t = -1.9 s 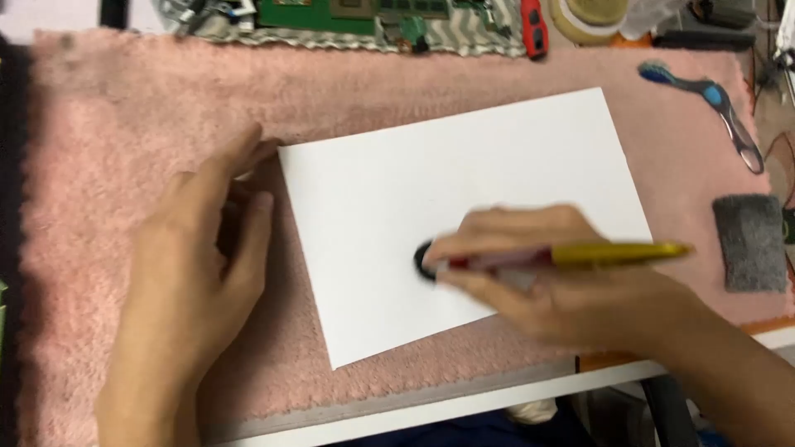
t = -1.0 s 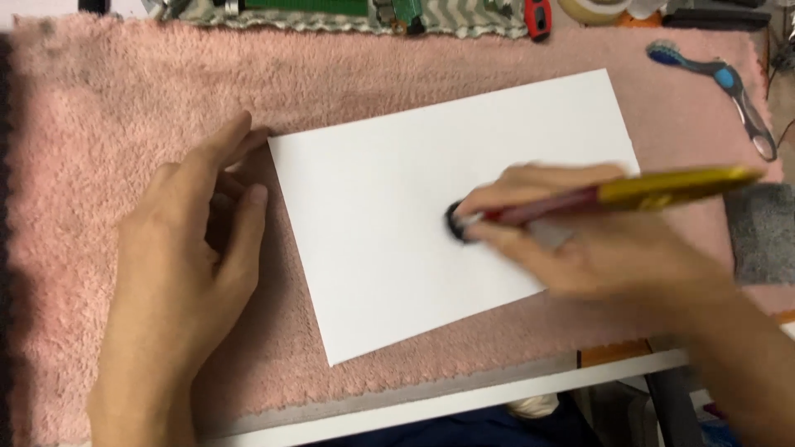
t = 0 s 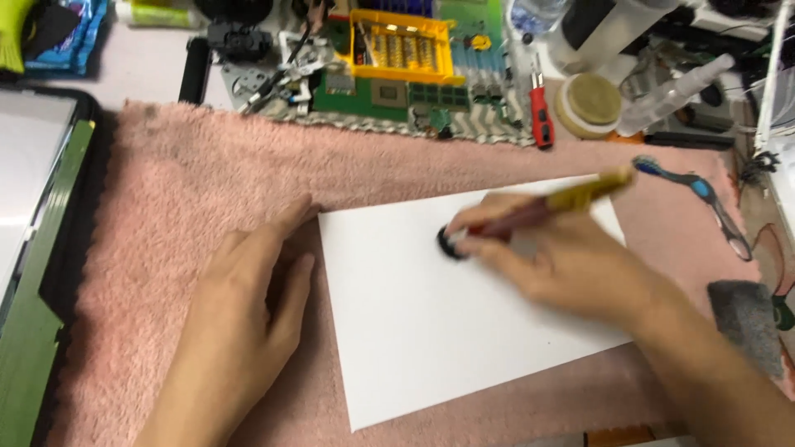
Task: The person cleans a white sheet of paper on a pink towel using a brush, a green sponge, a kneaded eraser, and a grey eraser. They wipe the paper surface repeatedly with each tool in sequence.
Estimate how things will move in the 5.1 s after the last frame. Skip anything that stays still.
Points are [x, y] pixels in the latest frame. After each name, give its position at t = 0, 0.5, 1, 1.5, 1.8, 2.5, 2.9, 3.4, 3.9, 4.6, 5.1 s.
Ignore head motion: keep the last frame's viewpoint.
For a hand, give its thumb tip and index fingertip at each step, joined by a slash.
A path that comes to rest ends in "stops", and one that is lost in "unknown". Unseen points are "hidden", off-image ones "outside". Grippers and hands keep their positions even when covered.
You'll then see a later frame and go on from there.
brush with red and gold handle: [532, 214] [540, 185] [558, 189] [585, 221] [599, 269] [625, 310] [638, 313] [668, 231] [657, 212] [643, 204] [666, 180]
left hand: [306, 267]/[307, 203] [317, 273]/[309, 204] [332, 285]/[306, 208] [330, 286]/[322, 207] [321, 249]/[310, 166] [334, 213]/[320, 158] [334, 210]/[322, 155] [340, 220]/[336, 157] [339, 219]/[341, 159] [337, 221]/[338, 161] [331, 221]/[330, 160]
right hand: [470, 243]/[453, 237] [490, 234]/[476, 233] [499, 216]/[479, 199] [545, 244]/[550, 264] [556, 292]/[552, 296] [558, 330]/[540, 330] [571, 349]/[581, 370] [589, 286]/[568, 298] [551, 242]/[530, 232] [544, 223]/[528, 215] [576, 185]/[567, 169]

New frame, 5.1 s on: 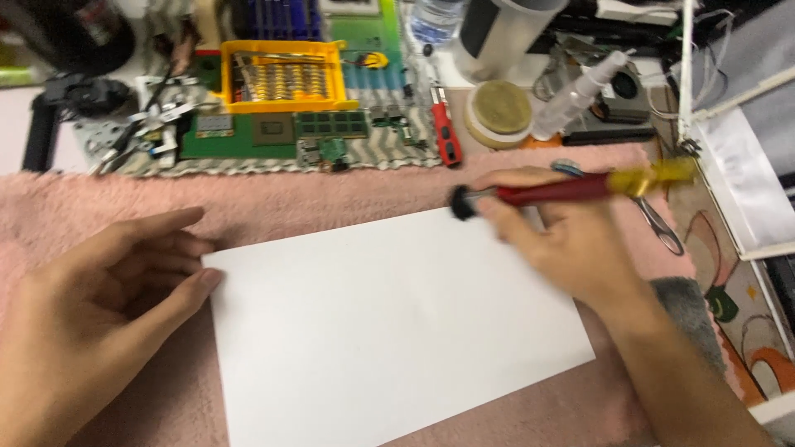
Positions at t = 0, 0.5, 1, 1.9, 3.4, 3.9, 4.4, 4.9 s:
brush with red and gold handle: [571, 190] [569, 204] [567, 269] [584, 291] [584, 190] [714, 153] [661, 167] [672, 163]
white rectangular sheet: [395, 325] [405, 308] [410, 312] [387, 302] [399, 311] [407, 304] [401, 300] [411, 310]
left hand: [210, 282]/[202, 214] [212, 282]/[201, 212] [211, 277]/[198, 212] [198, 275]/[176, 210] [212, 281]/[201, 209] [211, 280]/[204, 209] [211, 276]/[201, 218] [198, 258]/[198, 212]
right hand: [483, 204]/[476, 186] [507, 256]/[497, 259] [510, 319]/[484, 318] [566, 340]/[563, 355] [515, 217]/[493, 205] [602, 157]/[594, 138] [651, 166]/[597, 170] [598, 182]/[575, 161]

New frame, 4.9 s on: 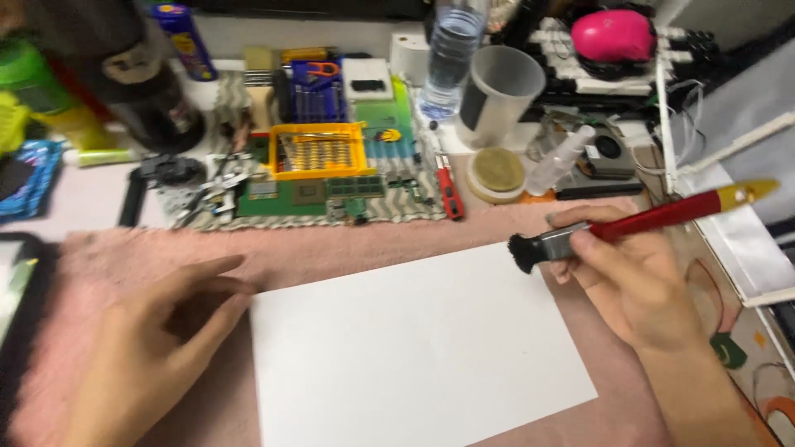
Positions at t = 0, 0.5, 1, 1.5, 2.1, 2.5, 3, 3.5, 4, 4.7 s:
brush with red and gold handle: [640, 222] [281, 283] [502, 231] [525, 200] [381, 315] [607, 281] [350, 339] [572, 311] [429, 346] [636, 310]
white rectangular sheet: [416, 350] [438, 346] [436, 349] [430, 347] [438, 346] [428, 350] [436, 341] [426, 349] [436, 339] [442, 340]
left hand: [240, 300]/[243, 262] [224, 313]/[244, 258] [226, 313]/[248, 259] [233, 310]/[252, 258] [249, 312]/[251, 261] [257, 310]/[253, 263] [260, 309]/[254, 264] [260, 312]/[254, 267] stops
right hand: [579, 239]/[558, 220] [235, 319]/[233, 304] [463, 265]/[470, 257] [455, 245]/[456, 236] [320, 341]/[321, 321] [539, 297]/[544, 278] [288, 392]/[264, 365] [513, 334]/[498, 315] [359, 396]/[345, 364] [573, 341]/[554, 320]

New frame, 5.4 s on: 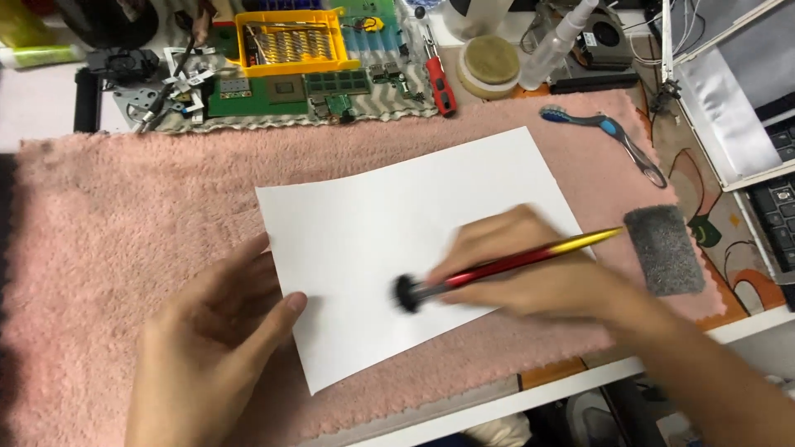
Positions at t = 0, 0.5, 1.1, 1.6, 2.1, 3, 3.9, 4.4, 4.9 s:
brush with red and gold handle: [503, 264] [582, 229] [333, 334] [593, 253] [637, 180] [591, 257] [540, 196] [624, 380] [665, 272]
white rectangular sheet: [425, 251] [412, 247] [373, 249] [359, 248] [324, 263] stops
left hand: [297, 306]/[272, 239] [271, 316]/[237, 233] [200, 323]/[176, 260] [196, 323]/[193, 259] [241, 290]/[226, 239] [423, 271]/[402, 201] [422, 270]/[404, 198] [422, 272]/[403, 201] [422, 264]/[403, 197]
right hand: [437, 297]/[424, 283] [492, 268]/[480, 241] [275, 377]/[253, 370] [535, 285]/[511, 265] [542, 182]/[530, 157] [504, 226]/[494, 219] [475, 168]/[466, 155] [526, 343]/[512, 326] [622, 254]/[580, 243]

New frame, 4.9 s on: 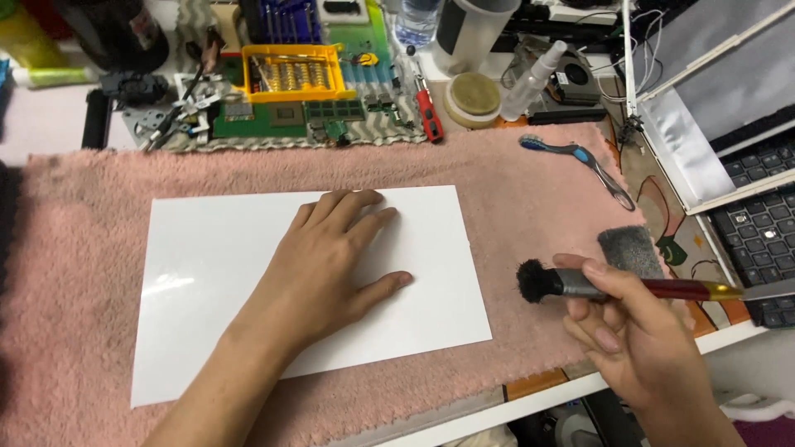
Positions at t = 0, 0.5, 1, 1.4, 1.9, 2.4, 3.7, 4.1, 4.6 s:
brush with red and gold handle: [634, 288] [665, 385] [615, 370] [613, 400] [614, 341] [626, 318] [755, 334] [628, 184] [591, 161]
left hand: [407, 280]/[390, 216] [502, 349]/[499, 277] [542, 379]/[527, 260] [545, 386]/[522, 259] [552, 391]/[527, 256] [558, 392]/[534, 252] [626, 431]/[655, 411] [382, 304]/[377, 291] [138, 279]/[115, 268]
right hand: [594, 271]/[556, 262] [585, 343]/[567, 314] [551, 324]/[550, 311] [561, 359]/[561, 344] [551, 299]/[558, 285] [555, 274]/[561, 259] [659, 289]/[684, 263] [599, 185]/[594, 163] [547, 162]/[550, 136]

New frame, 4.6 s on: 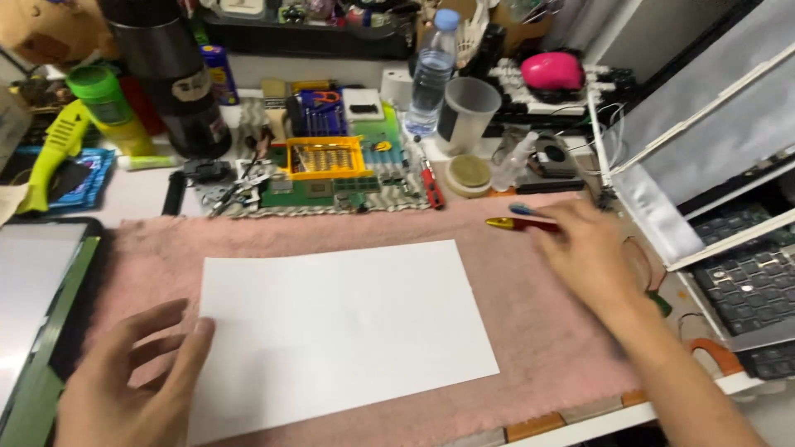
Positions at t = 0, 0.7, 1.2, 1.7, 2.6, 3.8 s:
brush with red and gold handle: [555, 228] [521, 240] stops
white rectangular sheet: [340, 333] [366, 334] [379, 326] stops
round olive-green sponge pad: [470, 170] [462, 167] [271, 294] [223, 299] [227, 301] [222, 325]
left hand: [207, 319]/[187, 312] [205, 375]/[193, 340] [198, 347]/[183, 301] [219, 355]/[173, 273] [229, 350]/[201, 275] [238, 360]/[223, 290]
right hand: [534, 229]/[534, 208] [445, 174]/[464, 148] [271, 333]/[242, 293] [225, 332]/[198, 306] [229, 333]/[208, 311] [226, 353]/[217, 344]

